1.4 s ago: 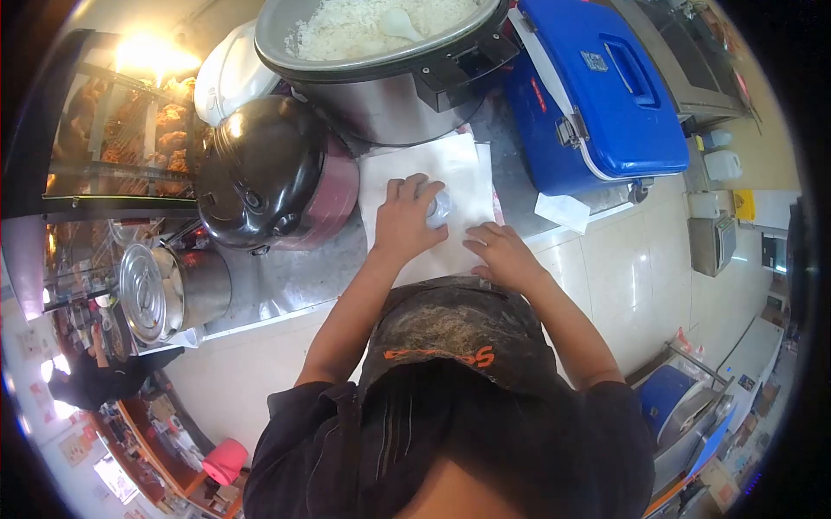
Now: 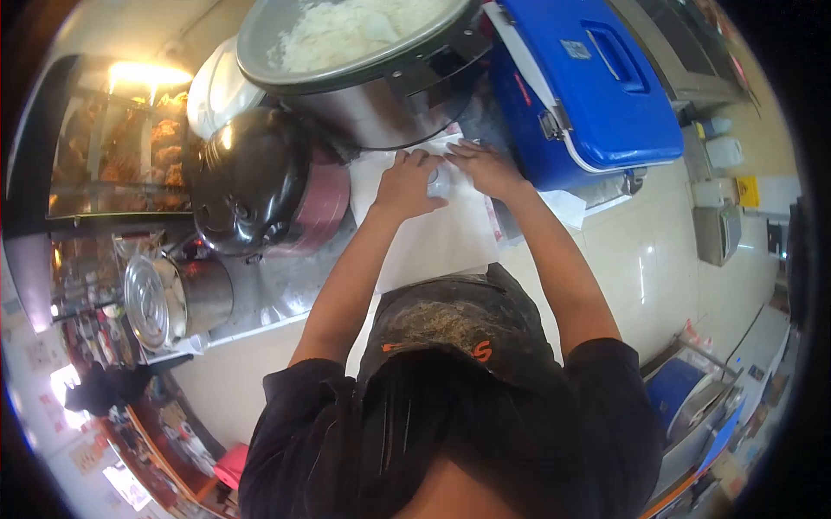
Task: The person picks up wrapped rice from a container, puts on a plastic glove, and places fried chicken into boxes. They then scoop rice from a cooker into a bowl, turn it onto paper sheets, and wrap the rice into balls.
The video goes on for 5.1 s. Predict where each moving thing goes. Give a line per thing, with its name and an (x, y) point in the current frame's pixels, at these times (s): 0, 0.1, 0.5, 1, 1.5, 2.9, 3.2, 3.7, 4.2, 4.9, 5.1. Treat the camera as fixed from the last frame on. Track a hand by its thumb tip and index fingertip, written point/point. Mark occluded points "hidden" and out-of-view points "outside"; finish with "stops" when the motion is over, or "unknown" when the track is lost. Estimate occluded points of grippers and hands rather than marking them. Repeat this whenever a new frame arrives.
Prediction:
small plastic-lined bowl: (434, 182) (434, 186) (430, 200) (428, 206) (307, 292) (300, 289) stops
white paper rice wrapper: (431, 218) (431, 218) (431, 218) (431, 218) (419, 211) (419, 213) (413, 215) (408, 217) (414, 234) (424, 223) (424, 221)
left hand: (437, 203)/(440, 162) (432, 207)/(443, 168) (414, 216)/(444, 187) (411, 227)/(437, 193) (319, 307)/(302, 276) (374, 231)/(369, 226) (431, 257)/(436, 234) (433, 257)/(435, 229) (424, 261)/(428, 234) (401, 239)/(399, 221) (396, 216)/(394, 202)
right hand: (471, 171)/(451, 157) (467, 172)/(450, 157) (466, 173)/(448, 157) (465, 172)/(452, 154) (493, 261)/(478, 248) (471, 196)/(473, 193) (422, 179)/(414, 167) (425, 191)/(420, 189) (442, 256)/(427, 230) (458, 221)/(446, 203) (446, 205)/(441, 193)

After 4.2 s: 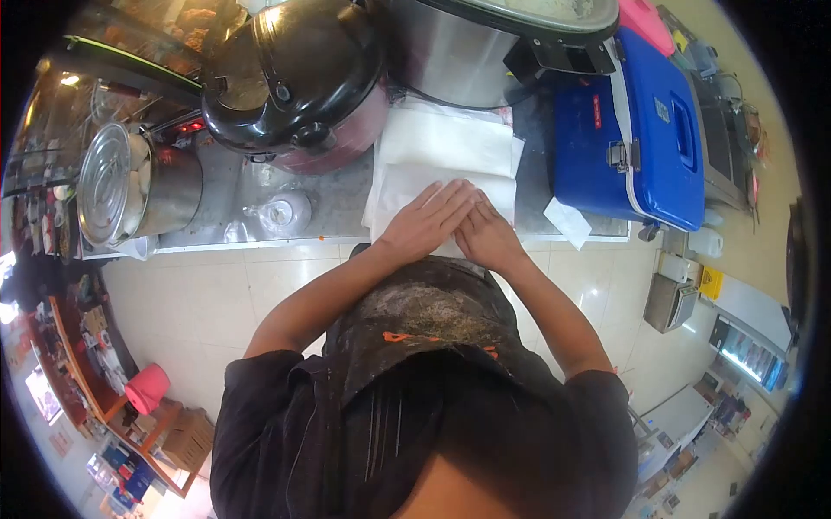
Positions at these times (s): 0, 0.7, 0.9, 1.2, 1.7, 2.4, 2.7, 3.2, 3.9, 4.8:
white rice paddle: outside outside outside outside outside outside outside outside (499, 4) outside
white paper rice wrapper: (444, 195) (449, 187) (451, 186) (450, 189) (454, 191) (429, 220) (352, 232) (223, 170) (206, 156) (206, 156)
left hand: (445, 225)/(463, 200) (419, 194)/(426, 176) (425, 170)/(431, 155) (424, 194)/(425, 183) (434, 189)/(449, 170) (410, 233)/(419, 204) (364, 249)/(358, 218) (212, 160)/(202, 161) (304, 231)/(282, 189) (311, 202)/(299, 169)
right hand: (460, 227)/(456, 196) (481, 199)/(478, 177) (476, 179)/(477, 165) (472, 199)/(476, 194) (475, 223)/(473, 198) (417, 244)/(432, 168) (366, 254)/(345, 187) (545, 84)/(544, 36) outside outside

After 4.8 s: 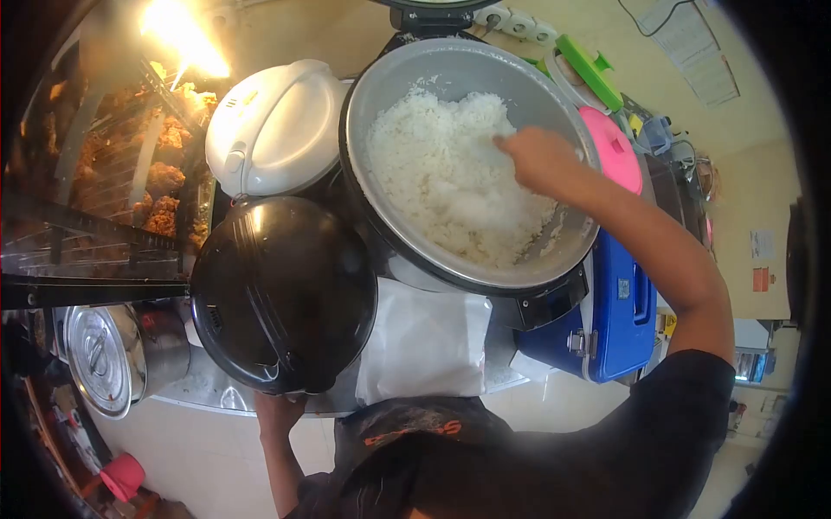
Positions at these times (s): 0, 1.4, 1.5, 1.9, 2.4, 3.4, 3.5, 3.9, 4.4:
small plastic-lined bowl: hidden (359, 148) (433, 134) (480, 133) (403, 128) (419, 129) (453, 134) (471, 163) (497, 176)
white rice paddle: (491, 158) (513, 173) (543, 145) (557, 83) (498, 161) (545, 172) (578, 138) (559, 152) (525, 176)
left hand: (307, 392)/(293, 365) (356, 86)/(362, 100) (445, 63)/(437, 87) (446, 89)/(498, 95) (341, 73)/(428, 70) (380, 73)/(431, 88) (420, 79)/(463, 97) (471, 109)/(494, 121) (486, 143)/(508, 131)
right hand: (525, 150)/(504, 135) (548, 181)/(530, 188) (583, 155)/(552, 158) (616, 132)/(565, 90) (528, 151)/(509, 146) (578, 186)/(556, 185) (613, 159)/(580, 151) (553, 244)/(504, 160) (575, 240)/(553, 158)

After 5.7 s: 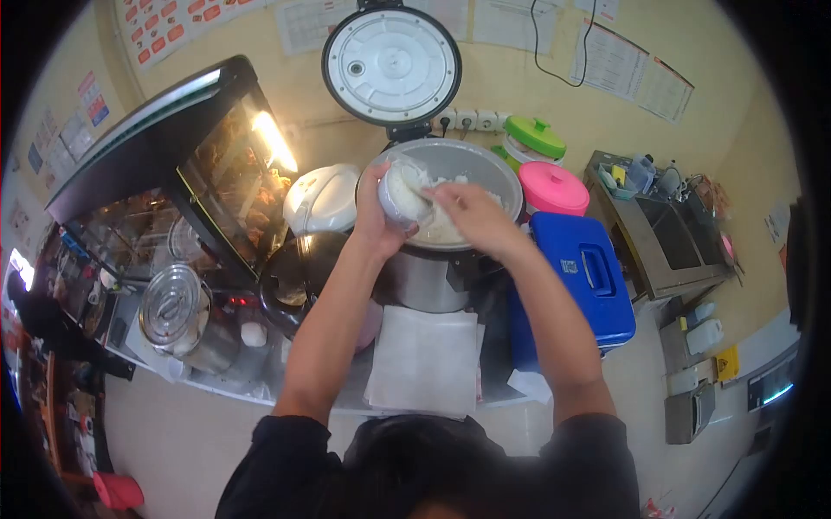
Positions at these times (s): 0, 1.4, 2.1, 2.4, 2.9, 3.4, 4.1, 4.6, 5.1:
small plastic-lined bowl: (405, 191) (394, 336) (382, 352) (421, 349) (432, 354) (432, 355) (436, 352) (308, 392) (302, 383)
white rice paddle: (415, 191) (428, 238) (428, 238) hidden hidden hidden hidden hidden hidden
left hand: (385, 163)/(411, 168) (381, 326)/(394, 321) (365, 339)/(381, 338) (427, 357)/(417, 332) (439, 368)/(436, 337) (439, 368)/(436, 338) (444, 364)/(438, 336) (325, 399)/(301, 376) (404, 401)/(405, 385)
right hand: (435, 193)/(426, 196) (459, 290)/(457, 278) (476, 264)/(474, 262) (469, 226)/(471, 219) (476, 225)/(468, 219) (463, 214)/(469, 206) (470, 226)/(479, 218) (466, 407)/(460, 393) (469, 394)/(462, 388)

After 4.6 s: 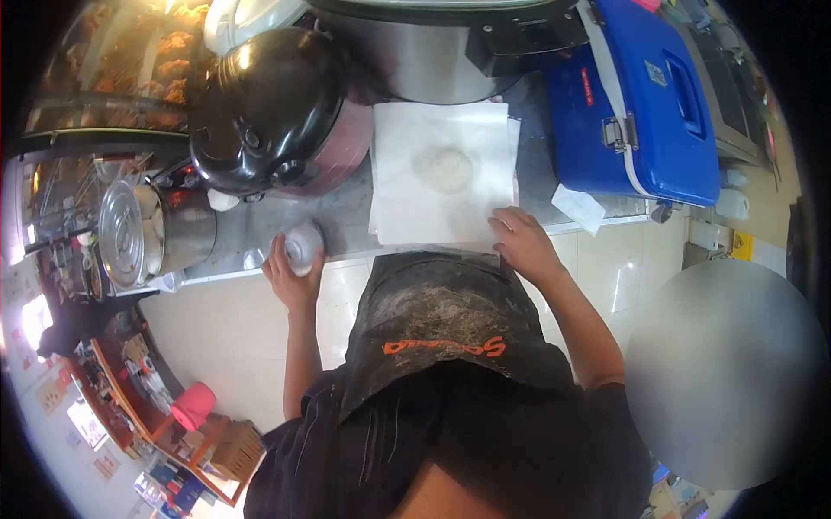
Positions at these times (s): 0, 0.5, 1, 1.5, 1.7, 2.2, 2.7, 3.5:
left hand: (322, 252)/(285, 235) (421, 244)/(420, 221) (420, 230)/(423, 222) (406, 210)/(406, 198) (414, 203)/(410, 191) (389, 209)/(390, 207) (414, 213)/(416, 198) (439, 244)/(452, 220)
right hand: (503, 240)/(495, 220) (507, 224)/(497, 215) (499, 219)/(497, 204) (514, 198)/(513, 193) (506, 202)/(508, 194) (508, 202)/(509, 202) (465, 156)/(466, 140) (449, 147)/(447, 133)

